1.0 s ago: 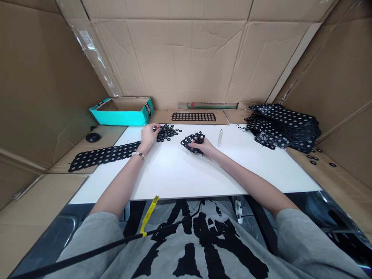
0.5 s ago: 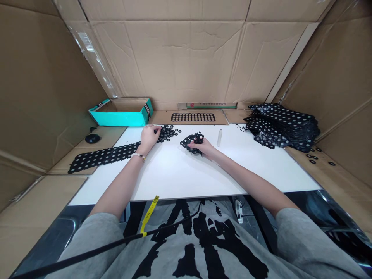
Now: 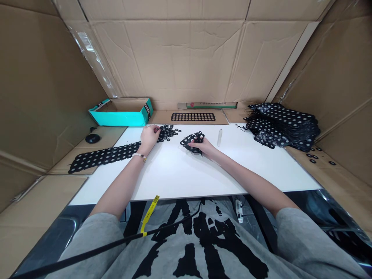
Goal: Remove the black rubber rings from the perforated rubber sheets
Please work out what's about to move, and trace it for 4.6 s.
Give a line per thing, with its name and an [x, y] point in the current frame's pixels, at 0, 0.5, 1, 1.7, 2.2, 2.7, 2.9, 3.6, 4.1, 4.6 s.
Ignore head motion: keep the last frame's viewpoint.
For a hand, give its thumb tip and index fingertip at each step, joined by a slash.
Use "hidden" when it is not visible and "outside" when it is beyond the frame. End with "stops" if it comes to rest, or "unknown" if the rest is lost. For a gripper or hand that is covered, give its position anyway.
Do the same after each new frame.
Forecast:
left hand: [159, 130]/[160, 129] [160, 127]/[161, 125] [189, 143]/[189, 140] [156, 124]/[155, 123] [171, 128]/[171, 126] [187, 142]/[186, 137] [186, 140]/[185, 138] [158, 125]/[159, 122] [186, 141]/[185, 137] [157, 124]/[153, 124]

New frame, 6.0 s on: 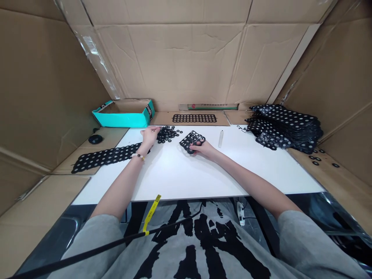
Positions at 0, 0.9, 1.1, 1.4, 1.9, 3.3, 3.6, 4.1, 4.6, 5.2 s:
black rubber lattice sheet with open holes: [192, 141] [192, 141] [192, 143] [192, 142] [192, 141] [191, 142] [193, 141] [194, 140] [192, 143] [206, 130]
left hand: [159, 128]/[161, 130] [176, 131]/[178, 133] [159, 128]/[161, 128] [150, 127]/[149, 123] [153, 129]/[151, 125] [177, 134]/[178, 133] [189, 150]/[188, 145] [191, 147]/[189, 146] [157, 124]/[160, 127] [157, 128]/[154, 120]
right hand: [189, 148]/[191, 146] [188, 148]/[193, 148] [188, 149]/[192, 148] [189, 149]/[192, 148] [188, 149]/[192, 149] [188, 147]/[191, 148] [189, 147]/[191, 147] [189, 145]/[191, 147] [194, 154]/[198, 153] [214, 97]/[212, 103]

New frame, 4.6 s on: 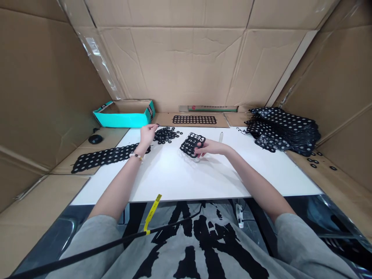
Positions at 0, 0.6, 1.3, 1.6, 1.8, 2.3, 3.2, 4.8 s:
black rubber lattice sheet with open holes: [192, 144] [204, 131] [193, 121] [195, 121] [192, 121] [193, 121] [192, 121] [195, 120]
left hand: [158, 125]/[161, 128] [158, 128]/[154, 121] [155, 130]/[151, 121] [155, 131]/[150, 121] [155, 130]/[150, 121] [155, 131]/[151, 121] [155, 131]/[149, 121] [144, 150]/[144, 147]
right hand: [195, 155]/[198, 154] [215, 99]/[213, 105] [209, 117]/[210, 119] [212, 119]/[216, 116] [197, 121]/[196, 117] [185, 123]/[186, 125] [191, 124]/[192, 121] [220, 138]/[219, 134]

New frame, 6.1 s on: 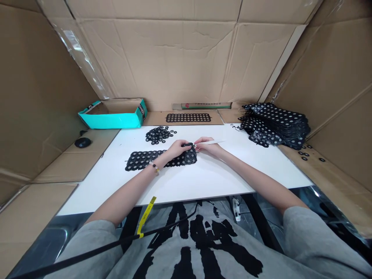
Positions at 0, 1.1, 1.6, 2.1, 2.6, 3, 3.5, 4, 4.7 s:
black perforated rubber sheet filled with rings: [162, 159] [162, 159] [162, 159] [162, 159] [162, 159] [167, 160] [169, 160] stops

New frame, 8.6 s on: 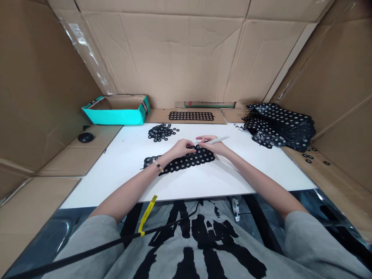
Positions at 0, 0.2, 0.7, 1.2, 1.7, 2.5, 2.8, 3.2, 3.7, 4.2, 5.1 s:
black perforated rubber sheet filled with rings: [179, 160] [180, 160] [180, 161] [180, 161] [181, 161] [183, 161] [184, 160] [184, 160] [183, 161] [181, 161] [188, 160]

